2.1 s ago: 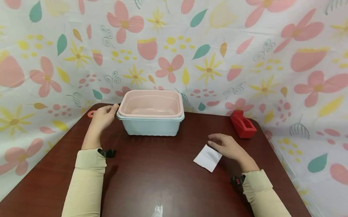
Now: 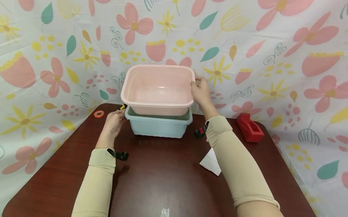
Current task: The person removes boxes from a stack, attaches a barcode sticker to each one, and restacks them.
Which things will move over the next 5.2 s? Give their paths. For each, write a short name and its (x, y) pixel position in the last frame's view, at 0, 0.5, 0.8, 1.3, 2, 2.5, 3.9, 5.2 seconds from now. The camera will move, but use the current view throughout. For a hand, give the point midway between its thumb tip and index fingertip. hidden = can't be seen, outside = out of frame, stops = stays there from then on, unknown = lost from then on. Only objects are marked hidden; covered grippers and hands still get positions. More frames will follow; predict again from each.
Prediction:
pink plastic box: (158, 90) (186, 95) (214, 109) (228, 121) (218, 123) stops
light blue plastic box: (159, 124) (153, 123) (153, 115) stops
white sticker backing sheet: (210, 162) (210, 162) (210, 162) (210, 162) (210, 162) (210, 162) (214, 162) (179, 150)
left hand: (132, 110) (132, 110) (132, 110) (128, 110) (127, 110) (126, 109) (182, 149) (178, 145)
right hand: (199, 79) (230, 87) (257, 107) (269, 119) (253, 119) (251, 115) (222, 154) (187, 151)

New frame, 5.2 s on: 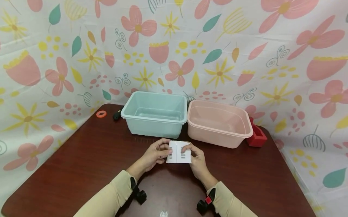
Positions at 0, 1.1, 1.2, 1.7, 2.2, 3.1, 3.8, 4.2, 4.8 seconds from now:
white sticker backing sheet: (179, 152) (177, 155) (177, 155) (178, 156) (178, 157) (181, 154) (187, 156) (189, 155) (201, 156)
barcode sticker: (172, 153) (170, 157) (171, 158) (173, 160) (172, 161) (175, 158) (178, 157) (178, 155) (177, 154)
barcode sticker: (184, 153) (183, 150) (183, 151) (184, 151) (183, 151) (186, 151) (193, 157) (195, 157) (207, 158)
right hand: (188, 153) (185, 146) (186, 145) (187, 145) (186, 145) (189, 146) (196, 152) (198, 152) (210, 152)

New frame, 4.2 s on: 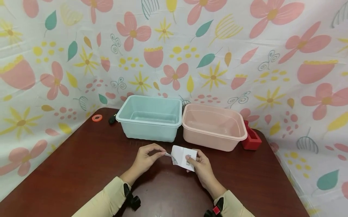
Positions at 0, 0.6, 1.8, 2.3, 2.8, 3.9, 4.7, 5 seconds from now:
white sticker backing sheet: (184, 158) (196, 159) (191, 168) stops
barcode sticker: (172, 158) (171, 157) (149, 138) (147, 142) (148, 136) (148, 133) stops
barcode sticker: (190, 160) (202, 161) (197, 171) stops
left hand: (170, 153) (169, 151) (148, 137) (147, 136) (147, 131) stops
right hand: (193, 155) (204, 155) (167, 138) (161, 139) (162, 135) stops

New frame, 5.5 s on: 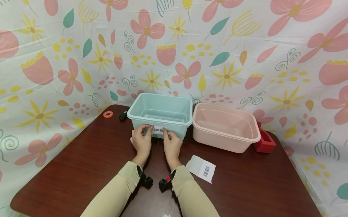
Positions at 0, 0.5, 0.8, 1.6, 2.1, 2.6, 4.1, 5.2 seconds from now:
white sticker backing sheet: (201, 169) (201, 169) (201, 169) (201, 169) (201, 169) (201, 169) (196, 173) (196, 174)
left hand: (157, 126) (157, 126) (156, 126) (155, 127) (160, 130) (173, 138) (203, 168) (205, 168)
right hand: (169, 134) (170, 134) (170, 134) (170, 136) (173, 143) (193, 152) (208, 165) (207, 167)

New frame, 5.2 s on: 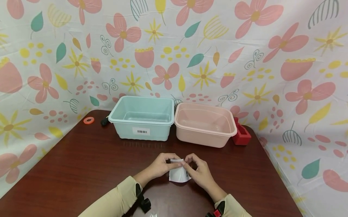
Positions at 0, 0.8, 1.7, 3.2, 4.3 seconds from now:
white sticker backing sheet: (179, 171) (178, 175) (180, 171) (172, 152) (161, 155)
barcode sticker: (186, 172) (187, 175) (185, 167) (202, 145) (193, 155)
left hand: (187, 164) (189, 167) (185, 163) (171, 147) (183, 152)
right hand: (189, 163) (191, 166) (196, 161) (218, 149) (210, 154)

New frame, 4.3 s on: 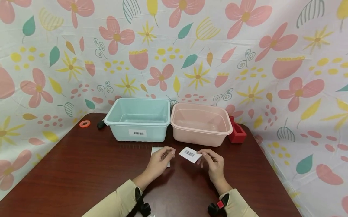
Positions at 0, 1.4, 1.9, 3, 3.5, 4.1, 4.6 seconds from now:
barcode sticker: (190, 154) (191, 147) (195, 144) (196, 141) stops
left hand: (180, 152) (189, 146) (193, 143) (195, 139) stops
right hand: (206, 153) (205, 148) (209, 145) (209, 141) (211, 141) stops

